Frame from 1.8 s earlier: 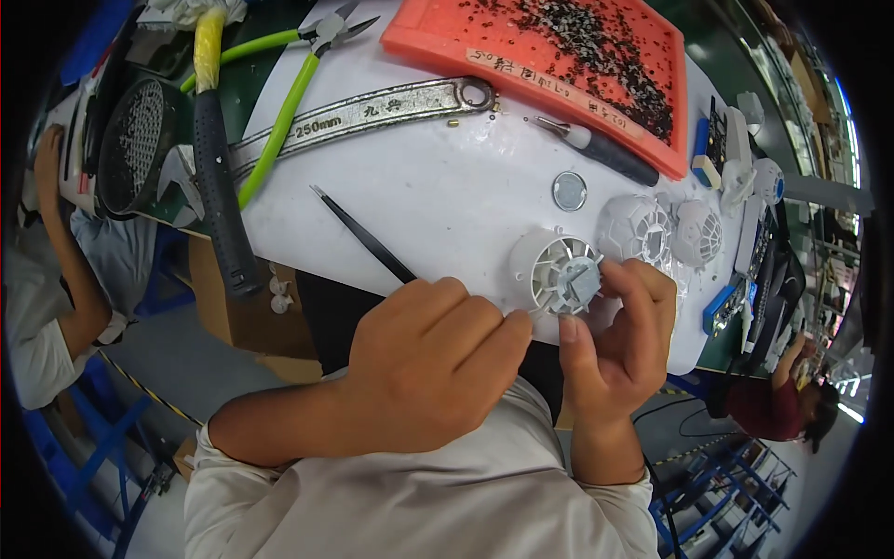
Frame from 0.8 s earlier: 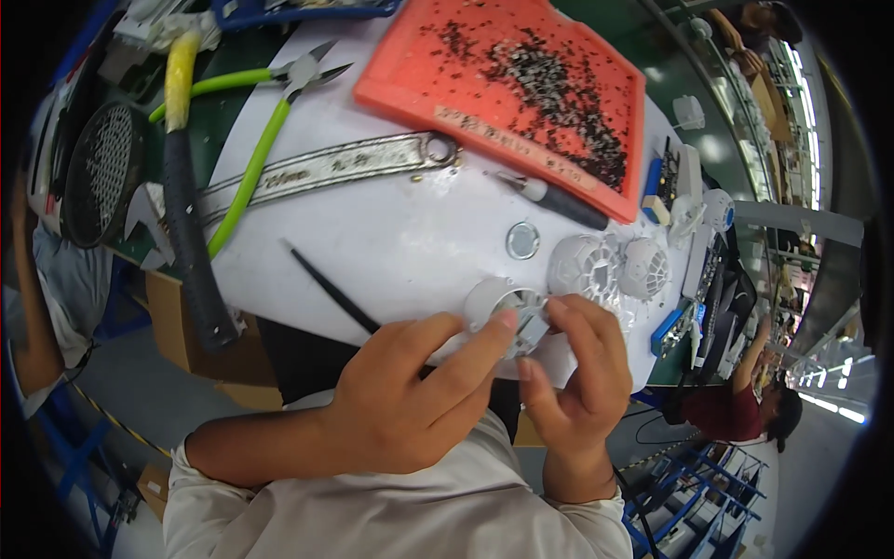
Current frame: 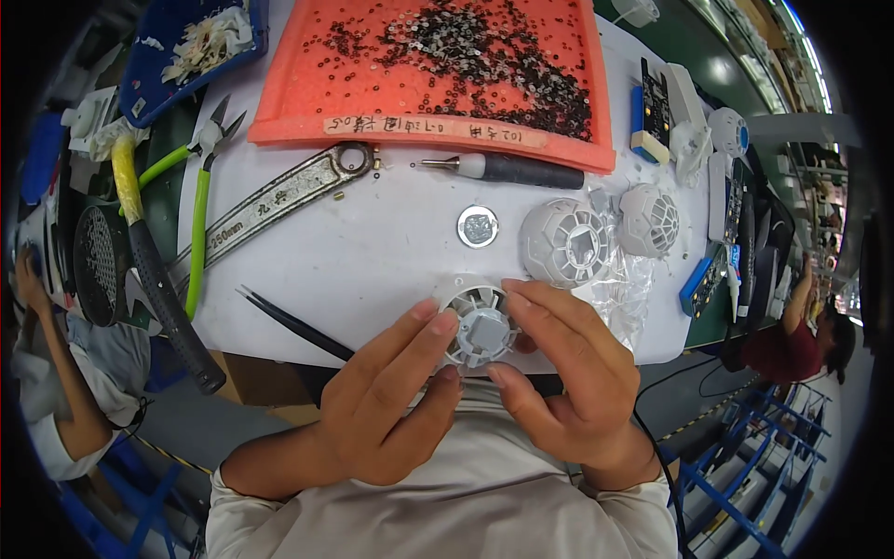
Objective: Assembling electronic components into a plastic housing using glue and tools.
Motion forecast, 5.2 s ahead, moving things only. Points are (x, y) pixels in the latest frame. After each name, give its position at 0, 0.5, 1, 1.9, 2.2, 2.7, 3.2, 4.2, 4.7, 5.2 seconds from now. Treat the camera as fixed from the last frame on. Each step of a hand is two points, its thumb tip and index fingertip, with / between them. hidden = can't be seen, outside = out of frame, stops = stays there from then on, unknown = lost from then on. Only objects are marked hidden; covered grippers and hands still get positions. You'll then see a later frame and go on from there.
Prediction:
round white housing with grey core: (479, 324) (473, 328) (472, 334) (475, 335) (478, 338) (478, 337) (482, 336) (474, 342) (476, 348) (480, 353)
left hand: (445, 373)/(439, 373) (454, 413)/(441, 384) (430, 361)/(449, 315) (428, 350)/(445, 312) (427, 344)/(449, 308) (428, 346)/(451, 313) (432, 369)/(449, 326) (447, 367)/(471, 307) (439, 373)/(476, 313) (445, 382)/(478, 324)
right hand: (504, 363)/(514, 297) (501, 369)/(517, 311) (506, 355)/(514, 324) (507, 361)/(514, 330) (503, 364)/(512, 331) (510, 368)/(512, 334) (512, 397)/(519, 367) (491, 386)/(495, 360) (484, 380)/(511, 322) (479, 388)/(501, 323)

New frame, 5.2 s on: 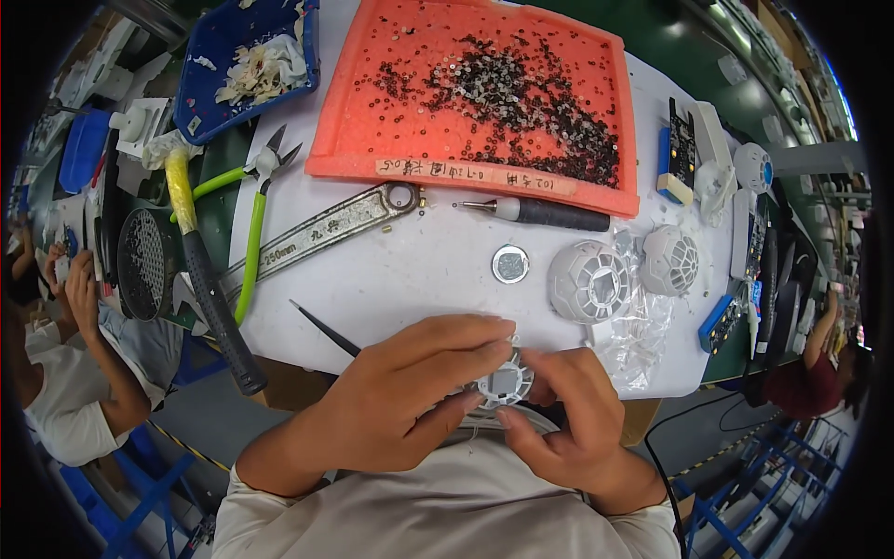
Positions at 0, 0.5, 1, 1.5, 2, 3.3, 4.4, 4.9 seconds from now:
round white housing with grey core: (504, 376) (495, 373) (491, 364) (484, 363) (468, 356) (506, 359) (514, 365) (516, 366)
black tweezers: hidden hidden hidden hidden hidden (698, 392) (625, 408) (621, 427)
left hand: (471, 400)/(504, 350) (474, 405)/(497, 350) (474, 395)/(498, 340) (471, 399)/(494, 338) (478, 387)/(499, 317) (510, 393)/(511, 335) (511, 404)/(512, 345) (510, 404)/(514, 346)
right hand: (502, 408)/(526, 350) (502, 406)/(520, 353) (507, 396)/(522, 349) (679, 342)/(690, 322) (699, 348)/(715, 329) (718, 395)/(694, 368) (584, 411)/(590, 383) (582, 433)/(593, 404)

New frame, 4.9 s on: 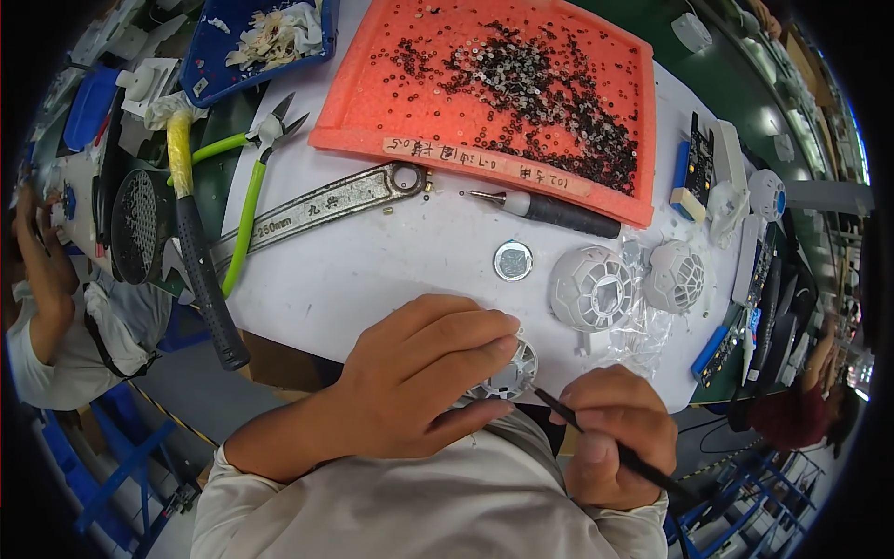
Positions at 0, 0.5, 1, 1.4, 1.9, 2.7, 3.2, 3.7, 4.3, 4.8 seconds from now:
large white lattice dome cover: (592, 289) (592, 289) (592, 289) (592, 289) (592, 289) (592, 289) (592, 289) (614, 351) (512, 373) (508, 369)
black tweezers: (615, 446) (545, 474) (546, 479) (559, 475) (598, 508) (625, 283) stops
left hand: (497, 405)/(509, 347) (491, 402)/(510, 346) (492, 402)/(511, 346) (496, 403)/(512, 347) (501, 400)/(510, 346) (495, 395)/(508, 320) (491, 392)/(511, 323) (486, 394)/(511, 311) (472, 399)/(519, 313) (467, 408)/(520, 315)
right hand: (569, 445)/(583, 416) (503, 462)/(528, 449) (496, 451)/(527, 442) (509, 450)/(543, 440) (542, 475)/(572, 461) (591, 355)/(652, 282) (646, 343)/(701, 295) (560, 363)/(643, 291) (493, 402)/(543, 327) (494, 396)/(536, 319)

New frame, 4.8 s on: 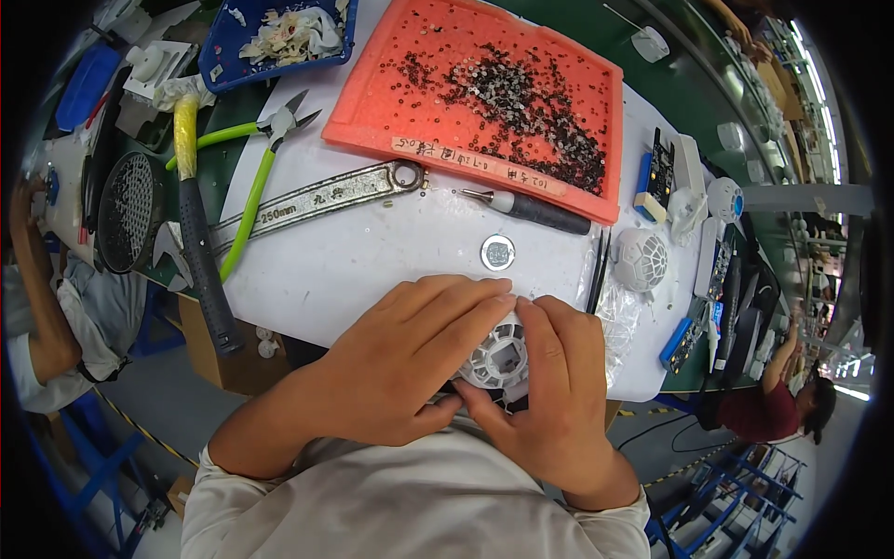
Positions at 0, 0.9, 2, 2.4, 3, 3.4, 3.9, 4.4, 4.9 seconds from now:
large white lattice dome cover: (496, 351) (497, 353) (495, 351) (497, 350) (496, 350) (497, 350) (493, 345) (477, 340) (496, 304)
left hand: (456, 393)/(507, 298) (469, 393)/(503, 301) (463, 387)/(498, 298) (459, 386)/(499, 293) (467, 386)/(499, 296) (473, 386)/(498, 301) (459, 388)/(488, 303) (436, 376)/(481, 307) (471, 337)/(482, 266)
right hand: (479, 382)/(521, 303) (480, 390)/(518, 302) (480, 389)/(510, 296) (482, 385)/(512, 295) (483, 388)/(507, 295) (479, 385)/(510, 292) (478, 392)/(516, 305) (529, 377)/(555, 316) (708, 335)/(724, 322)

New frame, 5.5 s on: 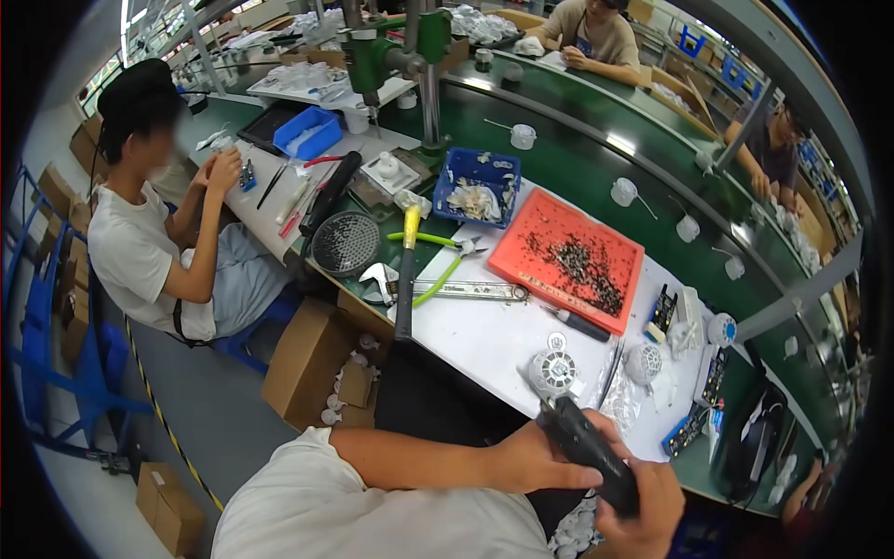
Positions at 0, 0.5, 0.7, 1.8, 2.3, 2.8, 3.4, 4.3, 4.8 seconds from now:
black electric screwdriver: (594, 454) (592, 468) (654, 458) (681, 464) (607, 349) (570, 326) (560, 328) (672, 380) (651, 363)
round dark perforated screw tray: (345, 243) (345, 243) (345, 243) (457, 311) (484, 341) stops
left hand: (595, 469)/(618, 432) (551, 469)/(586, 455) (446, 475)/(466, 452) (442, 359)/(470, 270) (472, 390)/(506, 308) (510, 453)/(518, 431) (508, 447)/(521, 425) (544, 410)/(555, 353) (543, 406)/(556, 344)
right hand: (615, 496)/(643, 465) (597, 503)/(669, 432) (684, 498)/(711, 413) (701, 499)/(718, 426) (654, 374)/(653, 278) (607, 331)/(590, 260) (599, 338)/(578, 266) (747, 415)/(731, 324) (720, 407)/(699, 306)

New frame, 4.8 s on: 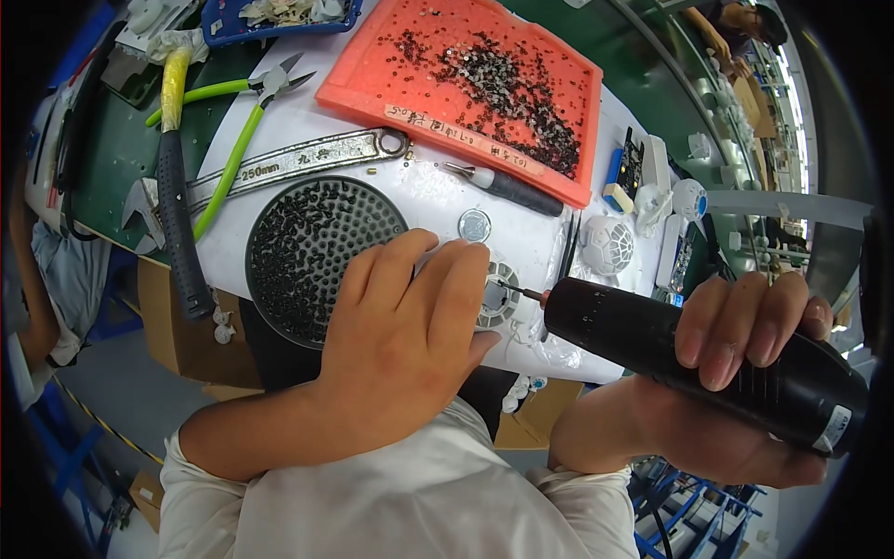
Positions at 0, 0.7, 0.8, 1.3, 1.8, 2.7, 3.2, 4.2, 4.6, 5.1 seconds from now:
black electric screwdriver: (701, 356) (700, 345) (699, 346) (674, 324) (750, 385) (513, 312) (499, 294) (695, 399) (690, 396) (687, 398)
left hand: (467, 341)/(482, 253) (470, 337)/(482, 243) (469, 338)/(482, 244) (472, 337)/(489, 243) (479, 324)/(488, 264) (492, 343)/(492, 299) (497, 339)/(497, 290) (477, 344)/(477, 279) stops
right hand: (787, 517)/(818, 308) (802, 497)/(839, 269) (796, 500)/(840, 268) unknown

